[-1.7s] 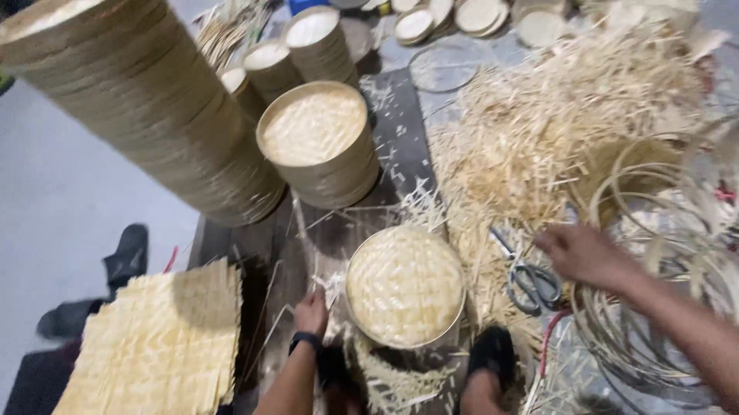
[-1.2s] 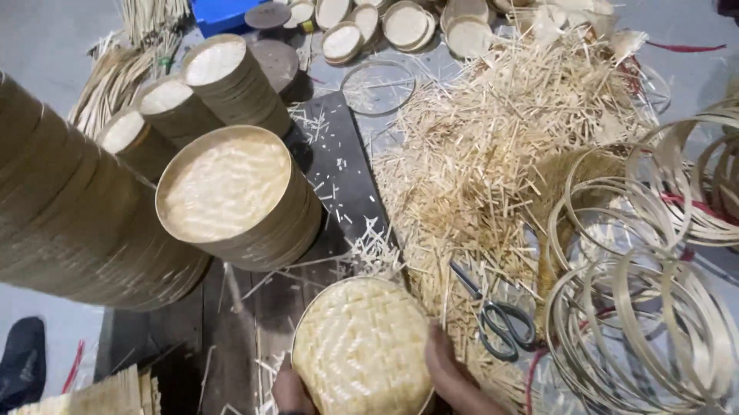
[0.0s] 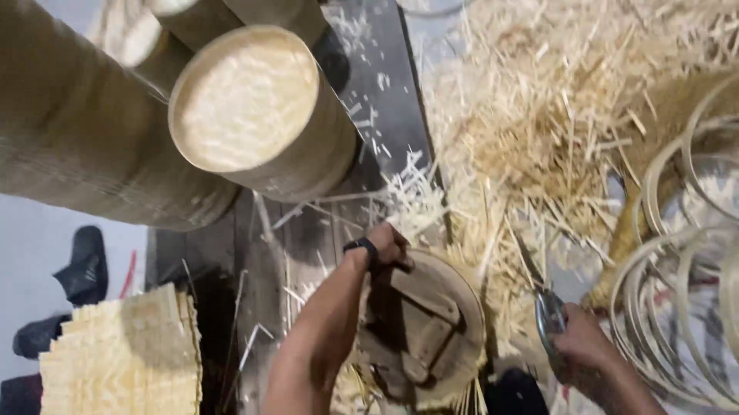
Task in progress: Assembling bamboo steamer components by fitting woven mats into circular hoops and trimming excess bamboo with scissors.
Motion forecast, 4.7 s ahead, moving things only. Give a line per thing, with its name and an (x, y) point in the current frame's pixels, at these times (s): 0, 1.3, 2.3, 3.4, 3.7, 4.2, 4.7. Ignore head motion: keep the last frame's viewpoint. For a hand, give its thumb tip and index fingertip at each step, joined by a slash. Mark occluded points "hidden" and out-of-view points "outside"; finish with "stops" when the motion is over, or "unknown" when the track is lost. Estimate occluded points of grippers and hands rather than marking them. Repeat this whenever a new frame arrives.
round wooden mold with handle: (418, 327) (409, 323) (415, 328) (396, 327) (398, 324) (393, 319) (383, 319)
dark metal scissors: (545, 305) (488, 300) (502, 294) (474, 302) (463, 296) (464, 285) (455, 284)
round woven bamboo tray: (418, 330) (410, 324) (415, 330) (398, 329) (400, 325) (395, 321) (386, 320)
left hand: (408, 260)/(405, 248) (449, 299)/(388, 270) (443, 345)/(438, 287) (451, 353)/(411, 303) (444, 367)/(418, 308) (414, 368)/(418, 319) (431, 326)/(384, 292)
right hand: (550, 340)/(559, 317) (499, 306)/(525, 297) (500, 296)/(512, 280) (489, 305)/(497, 290) (484, 298)/(496, 281) stops

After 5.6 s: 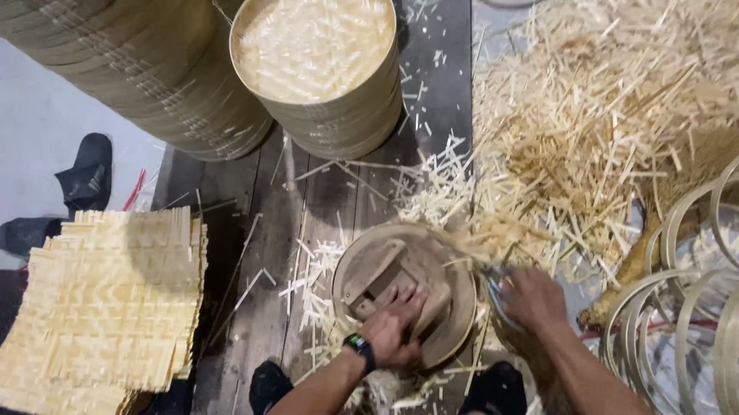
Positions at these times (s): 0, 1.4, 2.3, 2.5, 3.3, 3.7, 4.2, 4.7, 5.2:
round wooden mold with handle: (404, 295) (405, 304) (408, 306) (402, 309) (407, 311) (401, 310) (425, 289) (425, 286) (467, 276)
dark metal scissors: (493, 280) (503, 289) (478, 274) (487, 277) (557, 278) stops
round woven bamboo tray: (404, 297) (405, 306) (408, 308) (401, 311) (406, 314) (401, 312) (425, 291) (425, 288) (450, 258)
left hand: (415, 345)/(420, 286) (400, 345)/(422, 308) (399, 349)/(425, 319) (389, 347)/(418, 321) (451, 258)/(439, 244) (375, 242)/(370, 240) (356, 302)/(356, 304) (363, 304)/(357, 303) (420, 298)/(399, 265)
right hand: (496, 287)/(509, 279) (505, 295)/(511, 294) (483, 287)/(502, 267) (503, 290)/(510, 285) (469, 320)/(471, 325) (462, 343)/(467, 339) (484, 323)/(486, 327) (485, 316)/(492, 314) (486, 262)/(466, 255)

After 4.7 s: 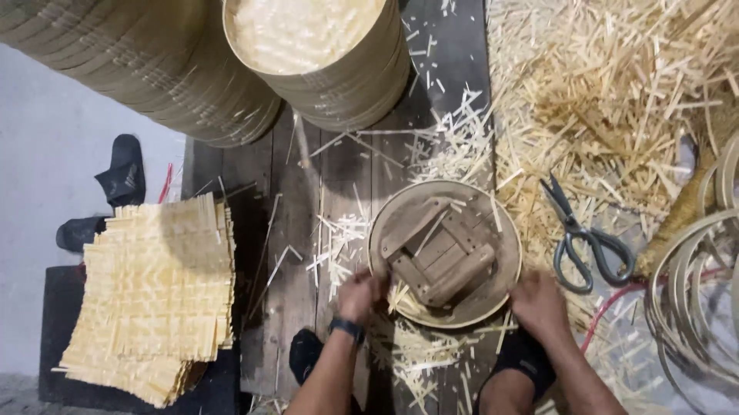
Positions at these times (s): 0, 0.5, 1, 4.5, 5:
round wooden mold with handle: (443, 254) (481, 246) (540, 309) hidden (455, 224)
round woven bamboo tray: (443, 256) (462, 228) (386, 205) outside outside
square woven bamboo mat: (164, 279) (164, 279) (164, 279) (183, 257) (182, 198)
left hand: (382, 274)/(376, 273) (420, 265)/(399, 233) (311, 203)/(318, 192) (267, 257)/(223, 240) (191, 230)/(189, 230)
right hand: (508, 282)/(516, 280) (493, 225)/(474, 219) (537, 337)/(524, 318) unknown

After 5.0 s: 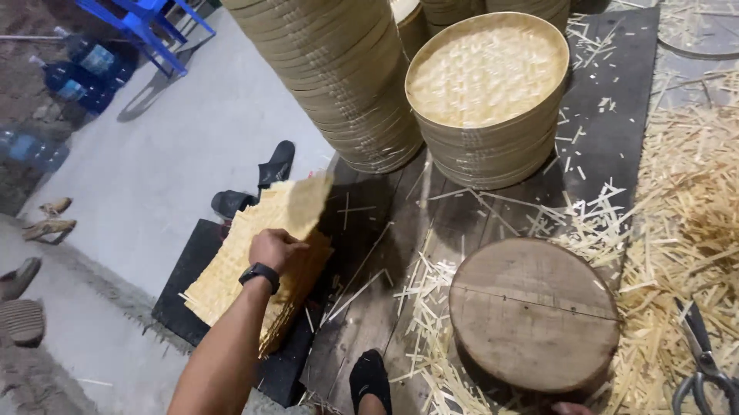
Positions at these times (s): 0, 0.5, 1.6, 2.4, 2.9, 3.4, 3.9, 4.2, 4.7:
square woven bamboo mat: (294, 213) (432, 246) (537, 321) (520, 313) (525, 314) (532, 312) (527, 308) (563, 316) (513, 308)
left hand: (295, 243)/(292, 242) (414, 315)/(422, 305) (434, 190)/(450, 191) (445, 221)/(416, 217) (451, 296)/(444, 295) (452, 310)/(451, 306) (447, 304)/(447, 305) (493, 354)/(492, 349) (460, 302)/(442, 266)

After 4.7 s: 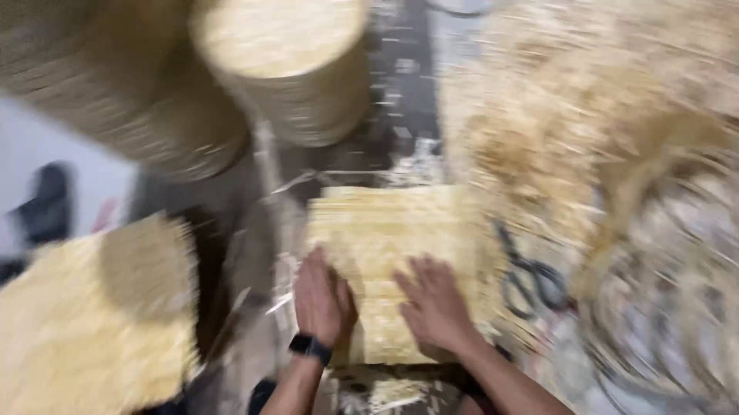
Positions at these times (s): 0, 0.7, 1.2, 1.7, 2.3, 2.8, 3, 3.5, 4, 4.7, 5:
thin bamboo hoop: hidden outside (534, 204) (426, 237) (436, 354) (481, 366) (465, 363) (447, 242) (421, 223) (427, 236) (419, 250)
left hand: (351, 286)/(326, 256) (388, 322)/(388, 264) (374, 202)/(405, 198) (310, 220)/(314, 206) (354, 280)/(386, 296) (359, 240)/(382, 317) (363, 236)/(388, 311) (273, 221)/(298, 235) (272, 212)/(284, 235) (300, 234)/(310, 259) (303, 248)/(315, 268)
right hand: (402, 302)/(397, 269) outside (693, 273)/(652, 258) (509, 191)/(513, 145) (414, 298)/(453, 270) (414, 294)/(435, 295) (414, 284)/(436, 271) (607, 201)/(586, 160) (581, 199)/(534, 209) (573, 213)/(552, 252) (548, 230)/(528, 248)

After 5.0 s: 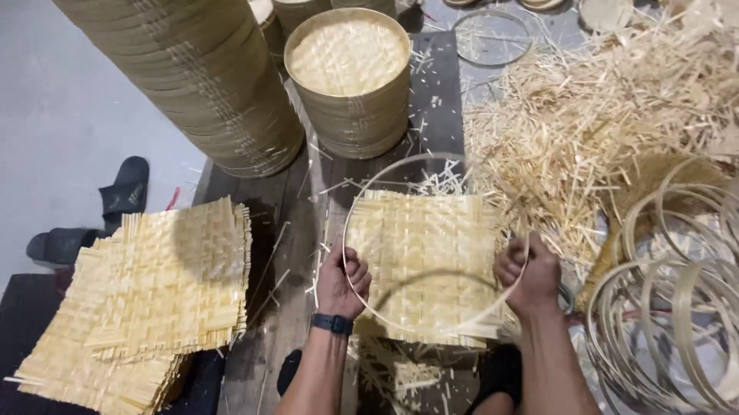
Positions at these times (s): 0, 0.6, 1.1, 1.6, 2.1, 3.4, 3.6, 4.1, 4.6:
square woven bamboo mat: (425, 267) (425, 267) (425, 267) (425, 267) (427, 258) (423, 285) (417, 283) (406, 270) (399, 286)
thin bamboo hoop: (436, 244) (418, 263) (416, 274) (416, 272) (427, 280) (422, 292) (417, 288) (406, 273) (398, 287)
left hand: (338, 239)/(349, 256) (354, 261)/(349, 256) (354, 268)/(348, 264) (349, 272)/(347, 265) (411, 211)/(410, 202) (393, 209)/(387, 229) (373, 222)/(368, 240) (323, 250)/(319, 254) (329, 260)/(338, 268)
right hand: (545, 233)/(528, 247) (479, 266)/(485, 255) (479, 269)/(486, 265) (480, 271)/(485, 269) (386, 325)/(393, 281) (461, 223)/(457, 237) (466, 227)/(464, 237) (561, 245)/(569, 259) (472, 270)/(458, 279)

